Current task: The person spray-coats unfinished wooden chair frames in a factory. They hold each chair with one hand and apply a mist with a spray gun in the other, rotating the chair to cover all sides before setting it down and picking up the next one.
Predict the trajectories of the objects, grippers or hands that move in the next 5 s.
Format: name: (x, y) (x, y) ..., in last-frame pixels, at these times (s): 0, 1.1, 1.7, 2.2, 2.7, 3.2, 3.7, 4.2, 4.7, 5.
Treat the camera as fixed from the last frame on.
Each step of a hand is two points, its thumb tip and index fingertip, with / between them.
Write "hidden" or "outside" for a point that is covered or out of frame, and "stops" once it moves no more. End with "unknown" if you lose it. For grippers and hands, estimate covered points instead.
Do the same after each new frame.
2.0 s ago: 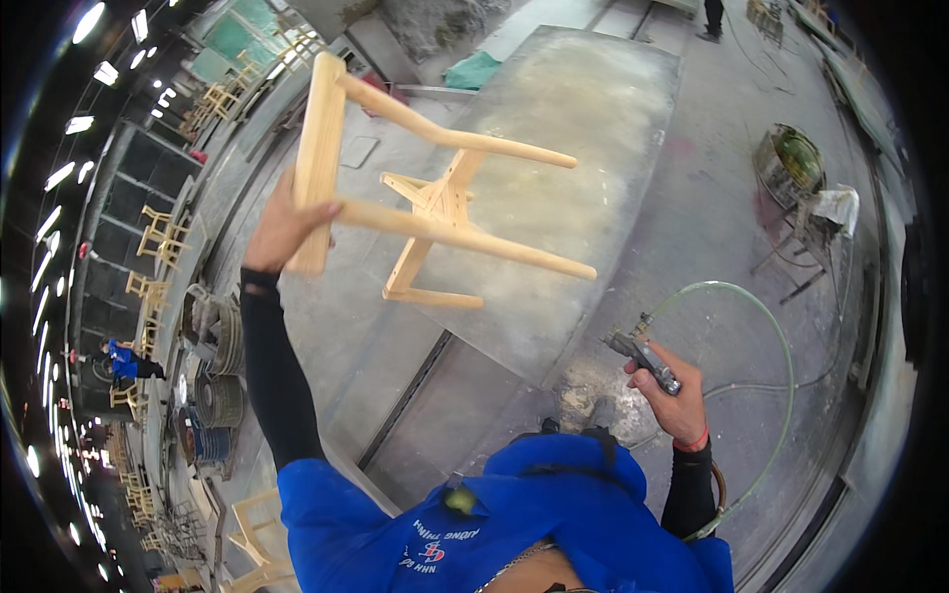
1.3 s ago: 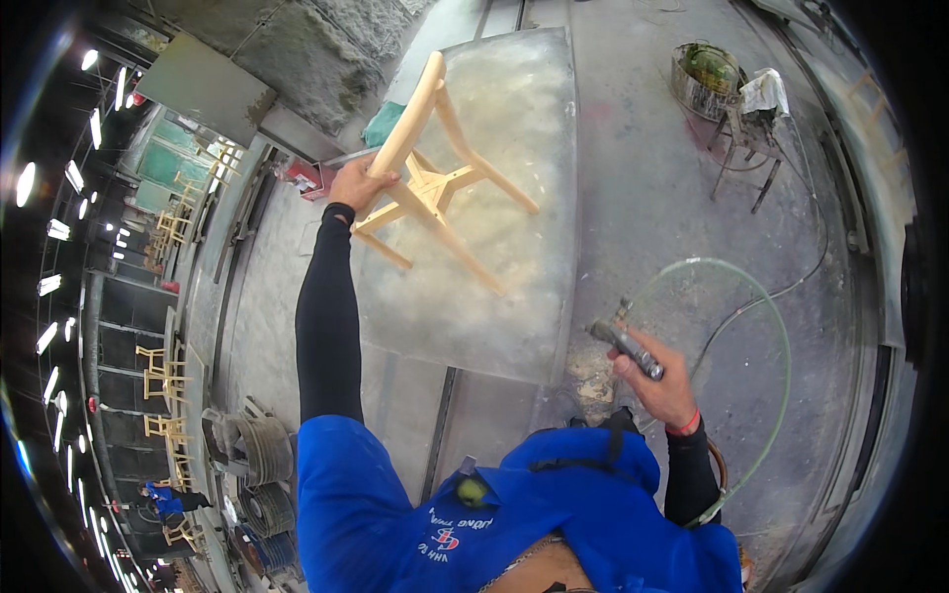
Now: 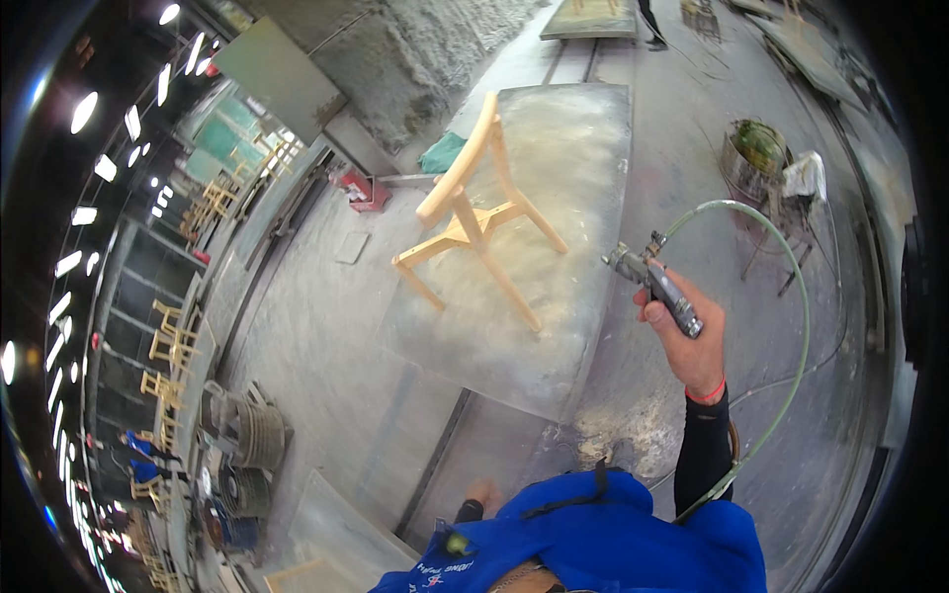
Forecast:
wooden chair frame: (297, 578) (297, 578) (297, 578) (297, 578) (297, 578) outside outside outside outside outside
metal spray gun with hose: (652, 282) (604, 386) (503, 535) outside outside outside outside outside outside outside
left hand: (488, 477)/(493, 478) (496, 502)/(500, 501) (542, 570)/(549, 573) outside outside outside outside outside outside outside
right hand: (646, 306)/(651, 266) (595, 401)/(601, 375) (511, 544)/(503, 534) outside outside outside outside outside outside outside

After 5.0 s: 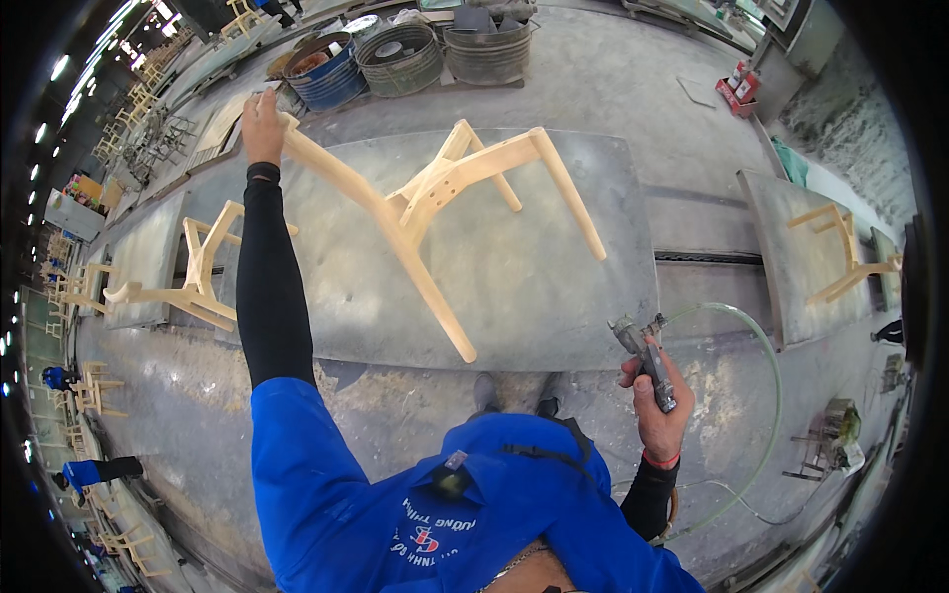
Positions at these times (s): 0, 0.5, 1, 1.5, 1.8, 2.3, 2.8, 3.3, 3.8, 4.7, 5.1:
wooden chair frame: (415, 200) (415, 197) (415, 198) (416, 204) (411, 202) (402, 205) (406, 207) (423, 205) (425, 208) (435, 194) (427, 194)
metal spray gun with hose: (645, 357) (682, 371) (646, 378) (584, 343) (541, 290) (535, 283) (506, 297) (556, 358) (608, 444) (584, 416) (528, 407)
left hand: (269, 90)/(270, 94) (270, 88)/(273, 95) (268, 86)/(273, 93) (263, 96)/(266, 94) (251, 92)/(255, 93) (241, 91)/(247, 93) (243, 83)/(249, 88) (257, 83)/(263, 86) (274, 80)/(279, 79) (315, 66)/(327, 71) (325, 73)/(331, 86)
right hand: (635, 377)/(646, 340) (673, 389)/(683, 354) (635, 403)/(653, 364) (574, 351)/(587, 332) (533, 295)/(545, 281) (528, 286)/(544, 273) (501, 304)/(495, 292) (547, 362)/(551, 348) (601, 462)/(606, 433) (577, 464)/(597, 390) (509, 439)/(529, 388)

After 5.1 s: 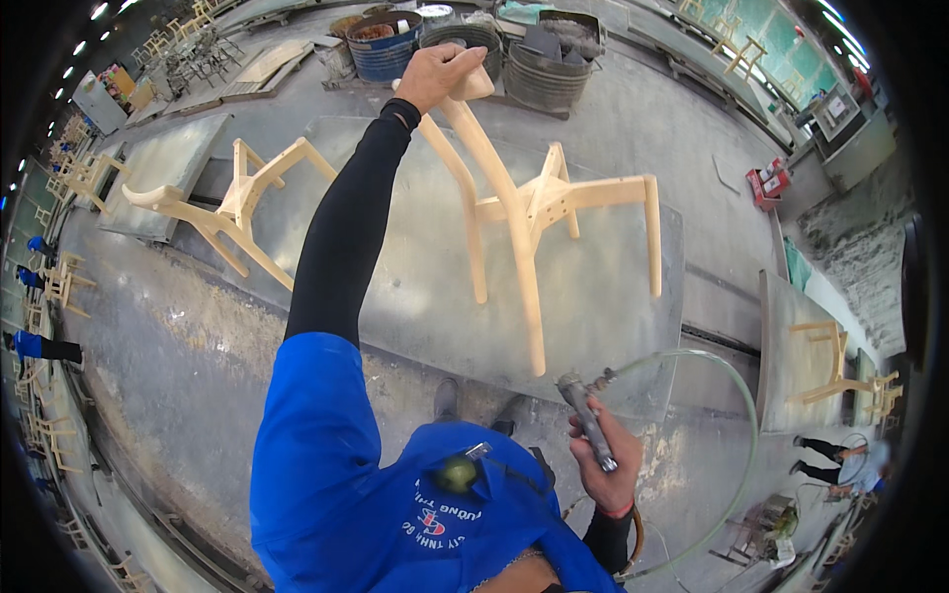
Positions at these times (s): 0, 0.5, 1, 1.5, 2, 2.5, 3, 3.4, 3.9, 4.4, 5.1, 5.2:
wooden chair frame: (531, 205) (519, 199) (521, 200) (523, 194) (517, 190) (528, 191) (600, 213) (613, 226) (613, 226) (589, 211) (507, 223) (505, 223)
metal spray gun with hose: (587, 418) (518, 401) (509, 383) (500, 389) (502, 400) (508, 439) (580, 435) (619, 474) (600, 464) (602, 446) (650, 388) (611, 386)
left hand: (480, 54)/(471, 68) (487, 65)/(481, 67) (494, 69)/(487, 73) (498, 71)/(486, 76) (496, 64)/(480, 75) (514, 89)/(488, 88) (618, 229)/(601, 205) (446, 72)/(496, 79) (556, 162)/(551, 138) (524, 200)/(534, 178) (471, 326)/(461, 299) (462, 334)/(450, 308)
right hand: (563, 444)/(591, 401) (504, 407)/(519, 380) (493, 399)/(512, 363) (477, 420)/(503, 372) (485, 415)/(507, 377) (491, 449)/(520, 419) (556, 443)/(590, 422) (587, 508)/(632, 463) (584, 480)/(607, 451) (588, 452)/(609, 430) (631, 418)/(661, 368) (594, 426)/(623, 358)

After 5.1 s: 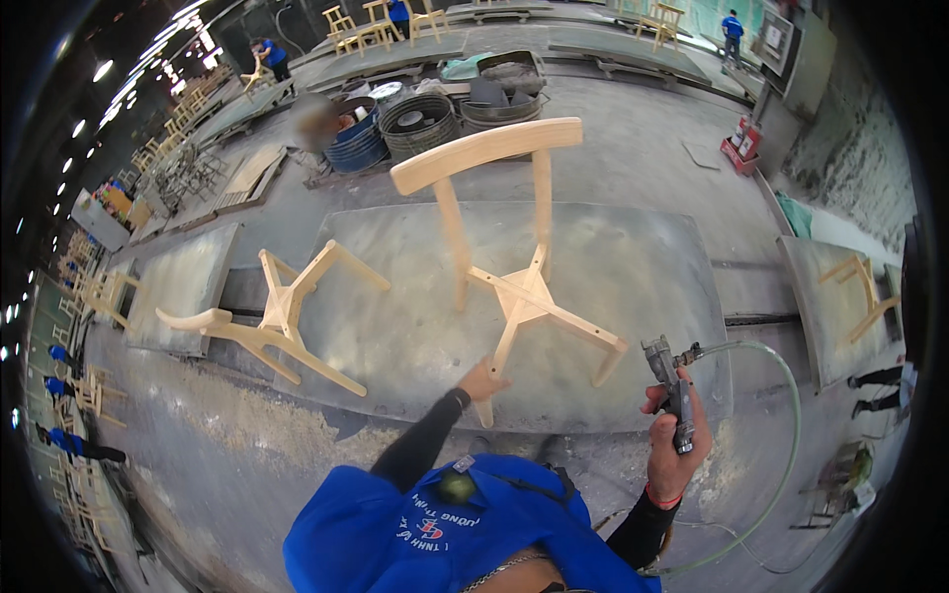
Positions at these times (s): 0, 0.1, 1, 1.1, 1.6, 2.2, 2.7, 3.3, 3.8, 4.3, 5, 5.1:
wooden chair frame: (519, 282) (518, 282) (520, 288) (519, 287) (521, 289) (520, 290) (499, 267) (482, 259) (488, 243) (505, 239) (492, 233) (486, 232)
metal spray gun with hose: (672, 388) (637, 396) (610, 404) (586, 407) (631, 393) (629, 423) (604, 421) (474, 317) (621, 413) (620, 524) (563, 482) (542, 475)
left hand: (511, 381)/(495, 359) (505, 390)/(488, 370) (495, 395)/(492, 370) (494, 396)/(492, 371) (504, 401)/(493, 372) (506, 411)/(495, 375) (476, 360)/(468, 342) (479, 338)/(464, 334) (460, 303)/(452, 291) (443, 245)/(438, 240) (446, 243)/(438, 235) (446, 244)/(435, 233)
right hand: (660, 417)/(678, 369) (629, 431)/(642, 371) (607, 439)/(618, 388) (577, 430)/(592, 390) (615, 418)/(641, 382) (607, 459)/(646, 407) (583, 440)/(614, 406) (462, 335)/(474, 303) (596, 427)/(637, 395) (601, 527)/(632, 511) (533, 488)/(578, 462) (515, 487)/(557, 459)

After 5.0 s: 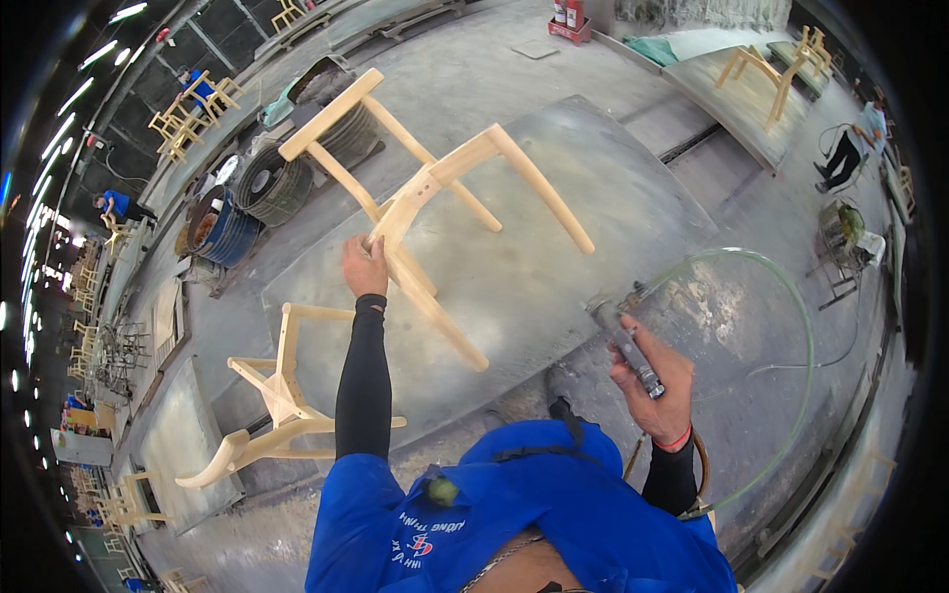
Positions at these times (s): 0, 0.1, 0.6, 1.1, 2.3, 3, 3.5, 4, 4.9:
wooden chair frame: (415, 200) (410, 203) (406, 199) (394, 207) (408, 204) (455, 163) (442, 161) (433, 162) (478, 135)
metal spray gun with hose: (627, 345) (607, 354) (594, 349) (587, 378) (593, 396) (700, 317) (553, 241) (547, 252) (624, 315)
left hand: (379, 240)/(368, 238) (380, 240)/(364, 238) (379, 240)/(368, 243) (342, 226)/(355, 229) (347, 228)/(360, 231) (364, 228)/(356, 233) (364, 228)/(359, 233) (371, 228)/(365, 232) (452, 284)/(420, 271)
right hand: (607, 370)/(627, 321) (593, 382)/(607, 332) (583, 378)/(595, 329) (580, 413)/(590, 354) (570, 417)/(591, 369) (693, 325)/(694, 311) (546, 251)/(549, 234) (536, 256)/(537, 246) (614, 319)/(618, 314)

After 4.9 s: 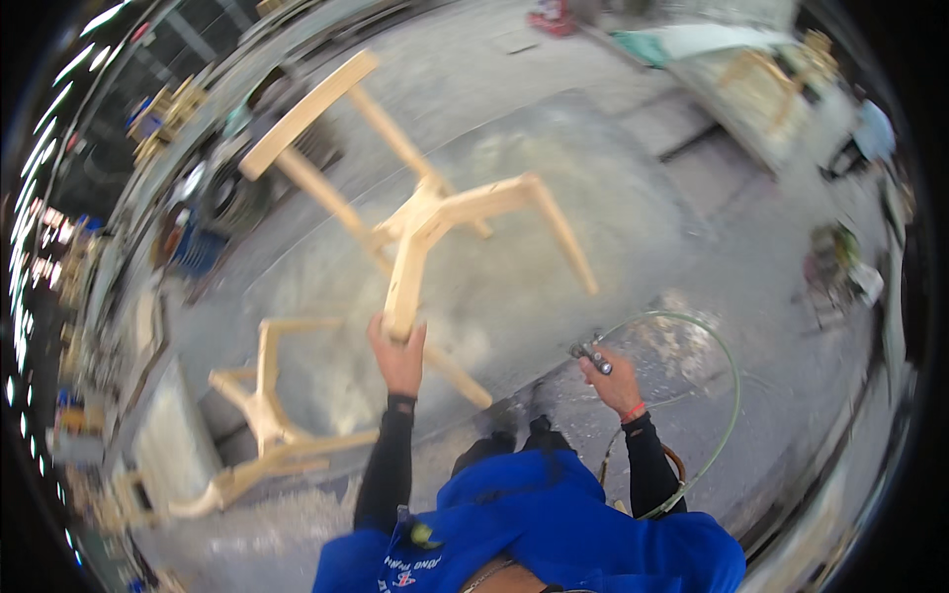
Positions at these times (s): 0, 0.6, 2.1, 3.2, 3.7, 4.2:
wooden chair frame: (415, 219) (481, 242) (470, 218) (450, 198) (449, 211) (472, 217)
metal spray gun with hose: (592, 356) (635, 401) (629, 354) (671, 278) (572, 298) (644, 278)
left hand: (414, 326)/(382, 312) (421, 361)/(407, 337) (441, 440)/(439, 437) (493, 293)/(474, 293) (514, 302)/(496, 298) (517, 335)/(502, 331)
right hand: (580, 362)/(586, 353) (627, 399)/(634, 394) (635, 360)/(621, 360) (669, 292)/(657, 280) (571, 314)/(559, 286) (642, 294)/(636, 264)

